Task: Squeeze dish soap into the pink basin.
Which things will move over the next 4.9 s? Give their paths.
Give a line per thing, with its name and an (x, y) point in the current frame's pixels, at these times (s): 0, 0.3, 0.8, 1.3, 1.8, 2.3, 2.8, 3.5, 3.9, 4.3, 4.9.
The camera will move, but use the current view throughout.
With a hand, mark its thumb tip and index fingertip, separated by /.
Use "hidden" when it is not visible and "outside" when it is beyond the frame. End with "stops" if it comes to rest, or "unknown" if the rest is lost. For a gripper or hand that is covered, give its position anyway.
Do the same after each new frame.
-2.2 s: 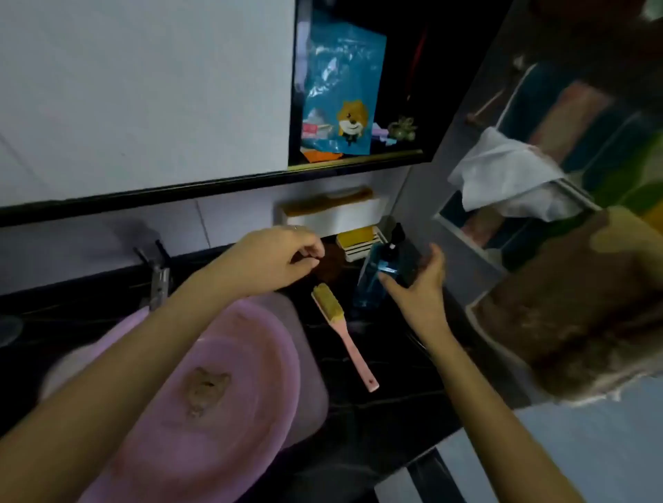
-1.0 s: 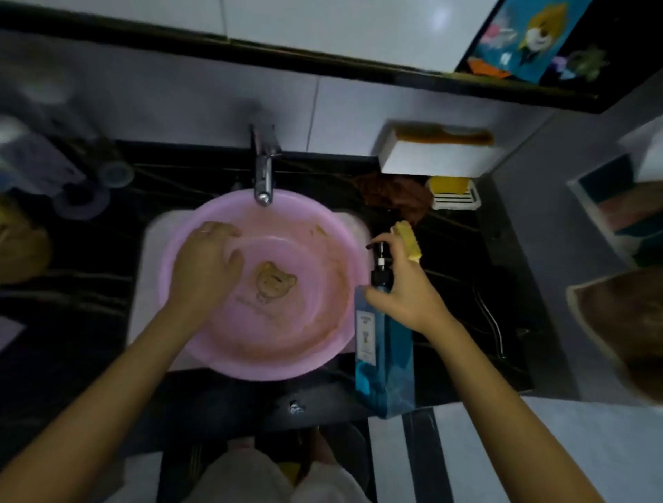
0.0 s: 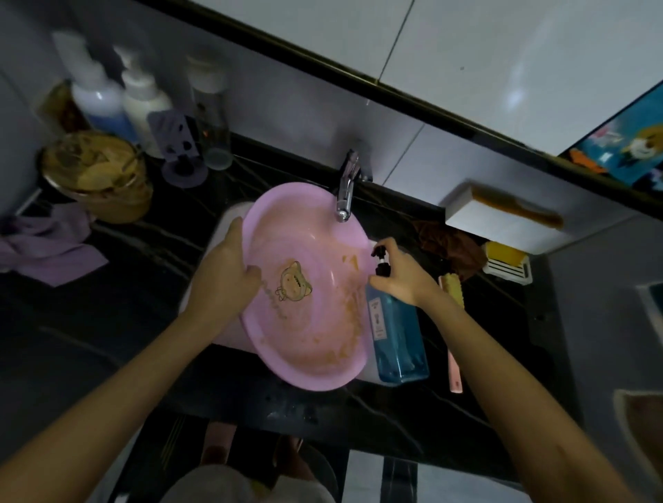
pink plastic basin: (306, 286) (304, 285) (307, 283) (302, 280) (301, 285) (304, 285) (351, 267) (320, 271) (311, 269) stops
blue soap pump bottle: (395, 327) (395, 312) (405, 397) (359, 479) (382, 441) (386, 433) (445, 423) (443, 392) (402, 361) (398, 357) (410, 343)
left hand: (252, 264)/(250, 211) (251, 264)/(248, 212) (251, 265)/(245, 212) (244, 269)/(238, 218) (244, 297)/(217, 241) (246, 347)/(259, 347) (272, 252)/(293, 250) (252, 251)/(258, 265) (253, 250)/(258, 271) (249, 252)/(259, 264) (244, 248)/(255, 263)
right hand: (367, 278)/(374, 252) (362, 265)/(369, 245) (368, 342)/(370, 321) (321, 398)/(324, 373) (373, 371)/(380, 337) (385, 364)/(398, 330) (459, 351)/(481, 310) (445, 315)/(465, 269) (380, 280)/(390, 237) (365, 283)/(368, 240) (392, 278)/(398, 254)

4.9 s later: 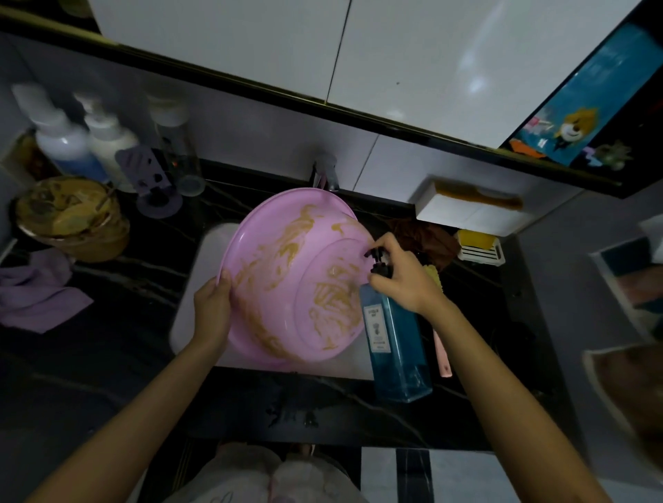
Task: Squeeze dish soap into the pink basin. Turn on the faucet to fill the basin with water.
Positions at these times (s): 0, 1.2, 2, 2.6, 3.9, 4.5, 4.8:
pink plastic basin: (296, 277) (309, 279) (380, 296) (300, 294) (302, 300) stops
blue soap pump bottle: (393, 336) (466, 278) (496, 281) stops
left hand: (225, 269)/(237, 282) (241, 275)/(254, 281) (310, 320)/(310, 322) (247, 366)/(250, 356) (251, 277)/(275, 270) (269, 280)/(291, 274) (279, 310)/(285, 300)
right hand: (367, 278)/(371, 255) (480, 254)/(538, 244) (485, 292)/(479, 287) (370, 316)/(380, 308) (327, 161)/(319, 152) (321, 170)/(326, 155) (393, 259)/(408, 231)

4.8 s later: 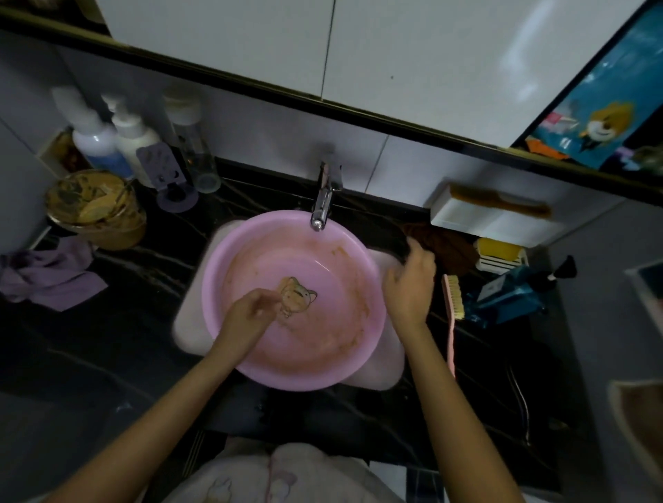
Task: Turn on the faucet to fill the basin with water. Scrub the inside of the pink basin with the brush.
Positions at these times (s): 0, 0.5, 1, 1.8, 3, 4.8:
pink plastic basin: (294, 300) (294, 300) (288, 287) (286, 278) (286, 283) (288, 285)
pink scrub brush: (452, 324) (452, 324) (357, 296) (344, 256) (337, 306) (347, 247)
left hand: (273, 308)/(280, 298) (234, 304)/(202, 261) (223, 260)/(228, 232) (222, 247)/(233, 209) (227, 246)/(237, 216) (223, 254)/(235, 220)
right hand: (396, 264)/(413, 235) (439, 356)/(457, 338) (362, 309)/(369, 276) (350, 260)/(347, 244) (339, 303)/(346, 304) (351, 252)/(346, 224)

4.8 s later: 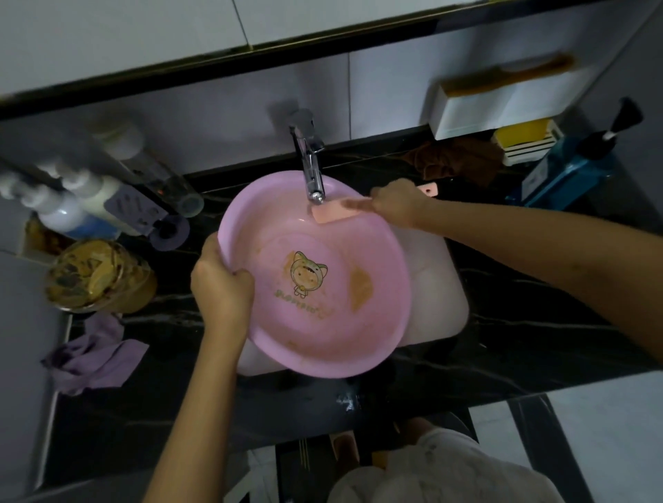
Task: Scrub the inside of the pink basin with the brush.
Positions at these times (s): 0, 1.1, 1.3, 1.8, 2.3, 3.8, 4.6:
pink scrub brush: (357, 206) (369, 258) (374, 326) (403, 288) (385, 338) (379, 256) (351, 219)
left hand: (235, 271)/(230, 231) (235, 285)/(228, 249) (236, 285)/(228, 251) (232, 286)/(224, 250) (233, 287)/(223, 255) (239, 287)/(230, 248) (239, 283)/(230, 249)
right hand: (363, 210)/(346, 182) (384, 266)/(371, 252) (385, 323)/(383, 328) (413, 290)/(408, 287) (396, 345)/(401, 347) (379, 247)/(385, 246) (362, 216)/(335, 215)

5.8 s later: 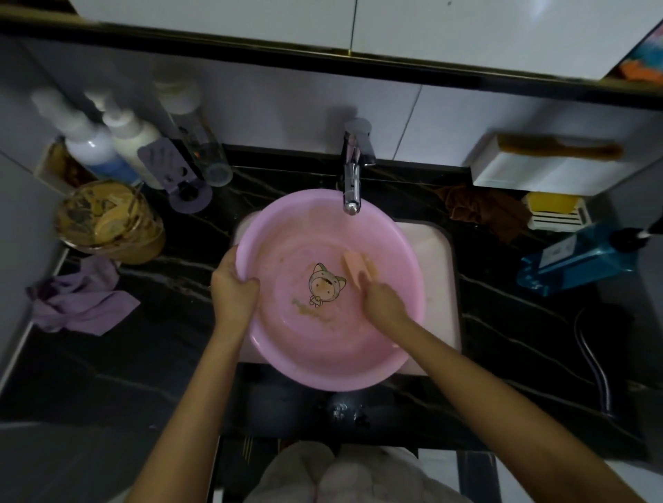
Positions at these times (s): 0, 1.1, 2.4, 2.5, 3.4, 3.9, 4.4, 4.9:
pink scrub brush: (360, 273) (358, 280) (340, 255) (374, 248) (358, 359) (311, 355) (275, 281) (276, 296)
left hand: (254, 279)/(253, 244) (253, 286)/(248, 253) (257, 290)/(245, 256) (259, 287)/(246, 253) (261, 284)/(248, 248) (245, 269)/(250, 254) (251, 270)/(254, 253) (251, 272)/(249, 253)
right hand: (367, 286)/(364, 269) (369, 305)/(359, 278) (355, 275)/(344, 249) (376, 256)/(366, 238) (366, 374)/(359, 375) (293, 343)/(289, 345) (261, 263)/(253, 268) (272, 279)/(267, 286)

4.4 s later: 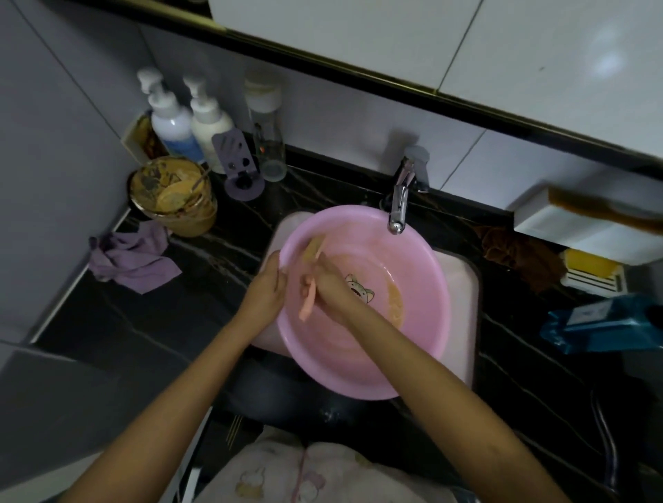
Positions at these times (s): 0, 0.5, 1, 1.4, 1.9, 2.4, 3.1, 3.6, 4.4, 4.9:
pink scrub brush: (310, 280) (307, 294) (302, 280) (295, 259) (332, 240) (364, 227) (328, 314) (342, 307) (340, 292) (347, 274)
left hand: (291, 265)/(296, 250) (291, 267)/(291, 249) (292, 273)/(291, 262) (291, 291)/(279, 259) (291, 301)/(279, 262) (297, 302)/(283, 261) (289, 297)/(276, 254) stops
right hand: (302, 260)/(293, 264) (307, 278)/(301, 283) (301, 265)/(295, 269) (298, 251)/(291, 255) (338, 216)/(332, 230) (366, 230)/(357, 222) (340, 318)/(319, 281) (371, 314)/(339, 287) (371, 293)/(343, 267) (351, 288)/(344, 253)

